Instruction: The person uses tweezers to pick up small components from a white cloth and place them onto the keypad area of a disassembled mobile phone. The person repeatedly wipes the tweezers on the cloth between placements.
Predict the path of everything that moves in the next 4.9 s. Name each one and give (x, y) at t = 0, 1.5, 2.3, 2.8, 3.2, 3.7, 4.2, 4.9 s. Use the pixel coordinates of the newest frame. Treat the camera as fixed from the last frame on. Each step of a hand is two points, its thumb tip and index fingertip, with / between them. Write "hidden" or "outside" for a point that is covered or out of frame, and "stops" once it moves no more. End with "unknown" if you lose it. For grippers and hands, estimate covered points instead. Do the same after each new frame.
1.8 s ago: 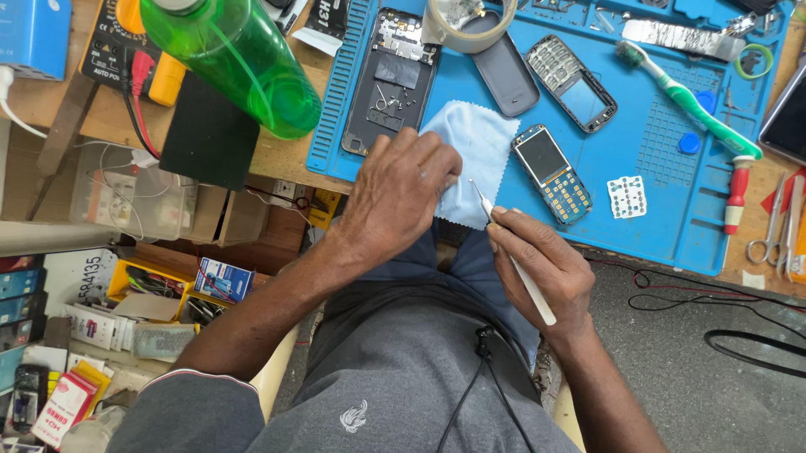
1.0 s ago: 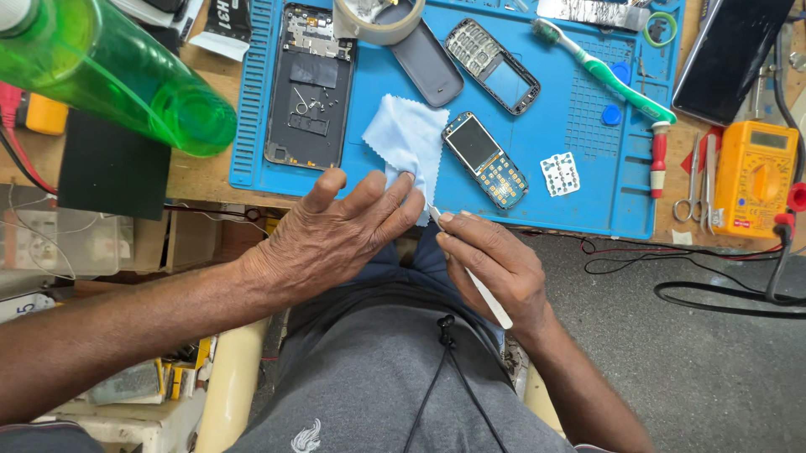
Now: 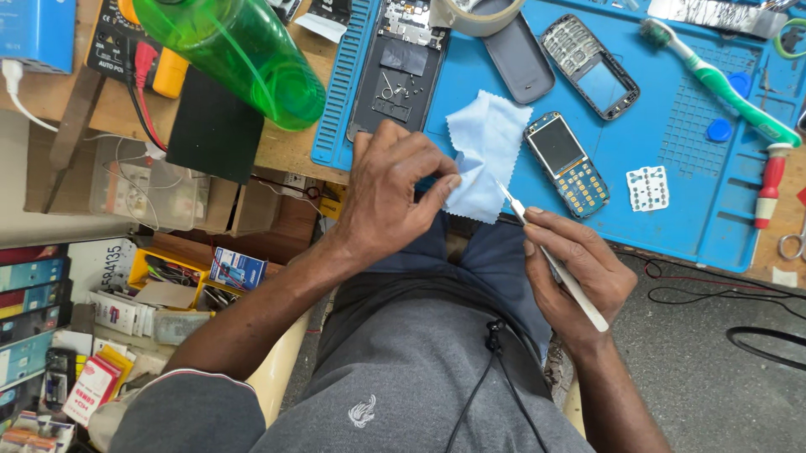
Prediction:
metal tweezers: (552, 258) (557, 238) (608, 260) (545, 251) (536, 251) (529, 251) (568, 268) (590, 269)
pale blue cleaning cloth: (485, 155) (486, 155) (496, 156) (488, 155) (494, 117) stops
left hand: (458, 184)/(450, 179) (462, 181)/(470, 163) (447, 203)/(481, 176) (455, 184)/(450, 175) (409, 179)/(400, 151) (433, 194)/(430, 172) (472, 198)/(483, 174) (526, 207)/(542, 189)
right hand: (527, 236)/(529, 226) (532, 217)/(534, 202) (582, 238)/(583, 226) (519, 238)/(534, 216) (509, 242)/(522, 223) (506, 242)/(513, 228) (546, 254)/(558, 248) (572, 252)/(576, 251)

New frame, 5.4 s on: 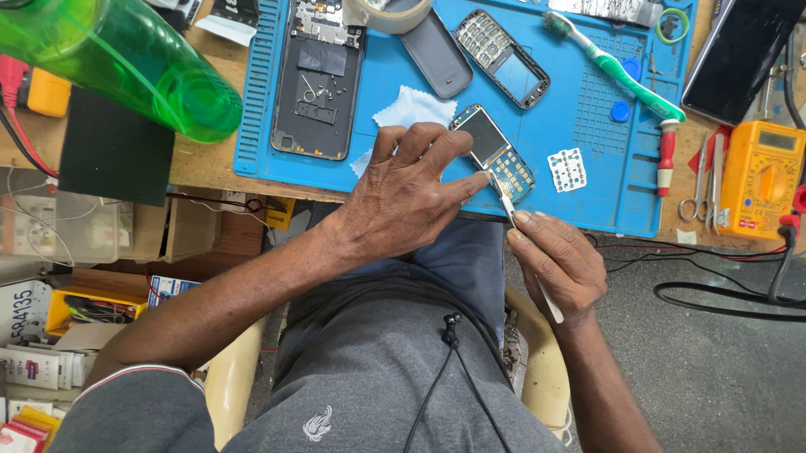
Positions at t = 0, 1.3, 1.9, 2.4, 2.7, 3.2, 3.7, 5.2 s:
metal tweezers: (525, 247) (563, 242) (568, 240) (571, 240) (568, 240) (571, 244) (570, 244) (533, 268)
left hand: (467, 202)/(481, 178) (468, 198)/(480, 181) (465, 195)/(479, 179) (465, 195)/(479, 176) (466, 193)/(480, 177) (468, 197)/(485, 178) (474, 203)/(488, 185) (457, 187)/(478, 155)
right hand: (506, 235)/(512, 233) (536, 233)/(552, 216) (541, 229)/(554, 216) (545, 229)/(556, 215) (544, 229)/(555, 217) (546, 232)/(558, 220) (542, 232)/(554, 220) (514, 253)/(519, 244)

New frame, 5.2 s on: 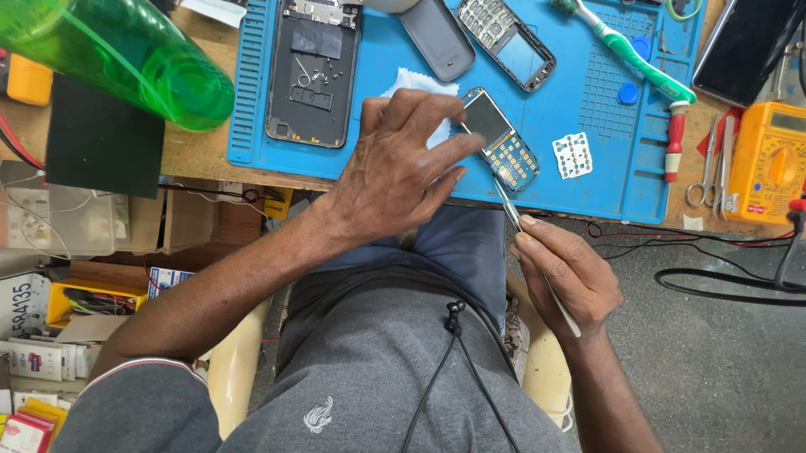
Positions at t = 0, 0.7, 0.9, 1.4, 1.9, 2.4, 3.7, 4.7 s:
metal tweezers: (538, 258) (537, 255) (535, 253) (541, 252) (534, 248) (545, 243) (551, 237) (590, 224)
left hand: (460, 175)/(483, 142) (462, 164)/(476, 88) (462, 164)/(475, 91) (462, 169)/(474, 98) (461, 170)/(475, 101) (470, 167)/(503, 99) (475, 150)/(506, 91) (505, 186)/(501, 178)
right hand: (518, 243)/(523, 234) (516, 243)/(522, 231) (516, 241)/(521, 231) (519, 240)/(528, 231) (516, 238)/(520, 226) (521, 233)/(535, 220) (530, 223)/(539, 209) (582, 215)/(577, 200)

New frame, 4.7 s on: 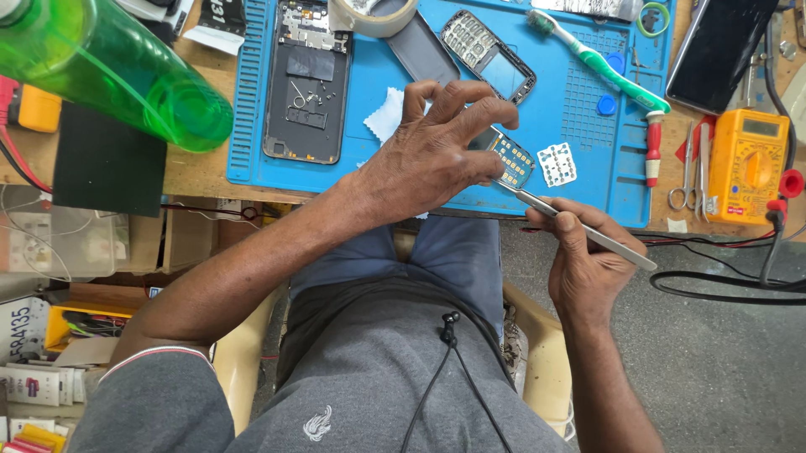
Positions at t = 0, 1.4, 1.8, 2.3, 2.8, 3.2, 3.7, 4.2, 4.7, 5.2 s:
metal tweezers: (574, 224) (529, 235) (532, 223) (535, 220) (547, 230) (539, 229) (535, 230) (537, 230) (549, 229) (554, 228)
left hand: (492, 191)/(487, 183) (442, 175)/(456, 170) (444, 177)/(456, 169) (444, 174)/(457, 168) (451, 178)/(463, 154) (458, 177)/(472, 160) (468, 176)/(476, 166) (464, 178)/(480, 166) (464, 169)/(477, 160) (458, 159)/(475, 155)
right hand: (566, 215)/(561, 202) (505, 223)/(515, 207) (510, 211)/(516, 196) (512, 208)/(516, 195) (523, 219)/(532, 210) (514, 225)/(519, 218) (514, 224)/(515, 218) (514, 225)/(516, 218) (520, 227)/(531, 214) (522, 222)/(536, 207)

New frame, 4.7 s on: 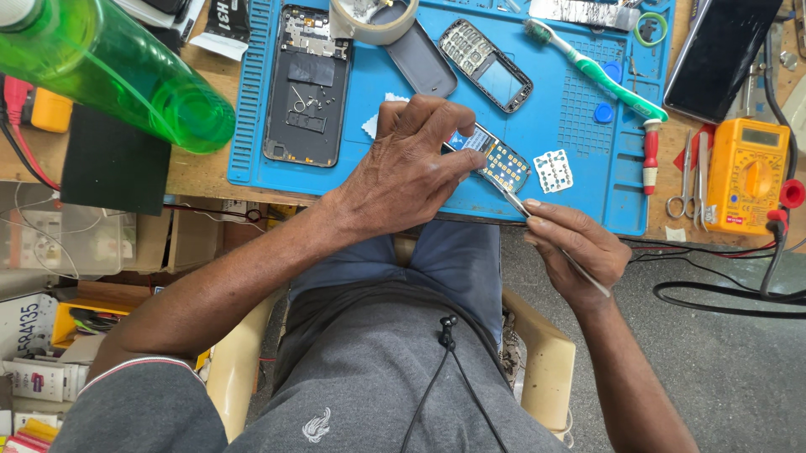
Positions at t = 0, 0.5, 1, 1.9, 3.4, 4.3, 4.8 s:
metal tweezers: (552, 237) (556, 236) (555, 236) (552, 235) (603, 175) stops
left hand: (466, 175)/(479, 166) (461, 166)/(478, 161) (458, 163)/(476, 157) (459, 163)/(476, 159) (321, 387)/(308, 343) (375, 176)/(361, 125) (374, 172)/(358, 120)
right hand: (522, 234)/(533, 221) (524, 229)/(538, 214) (524, 230)/(537, 215) (524, 227)/(537, 212) (559, 170)/(579, 169) stops

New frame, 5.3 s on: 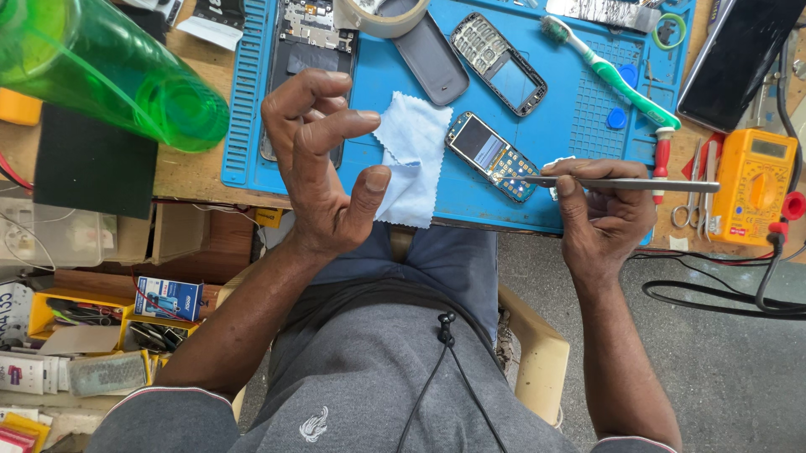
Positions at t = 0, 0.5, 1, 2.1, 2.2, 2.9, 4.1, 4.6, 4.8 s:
left hand: (384, 172)/(370, 119) (382, 173)/(369, 117) (382, 173)/(369, 117) (413, 176)/(403, 137) (418, 175)/(406, 138) (416, 173)/(404, 134) stops

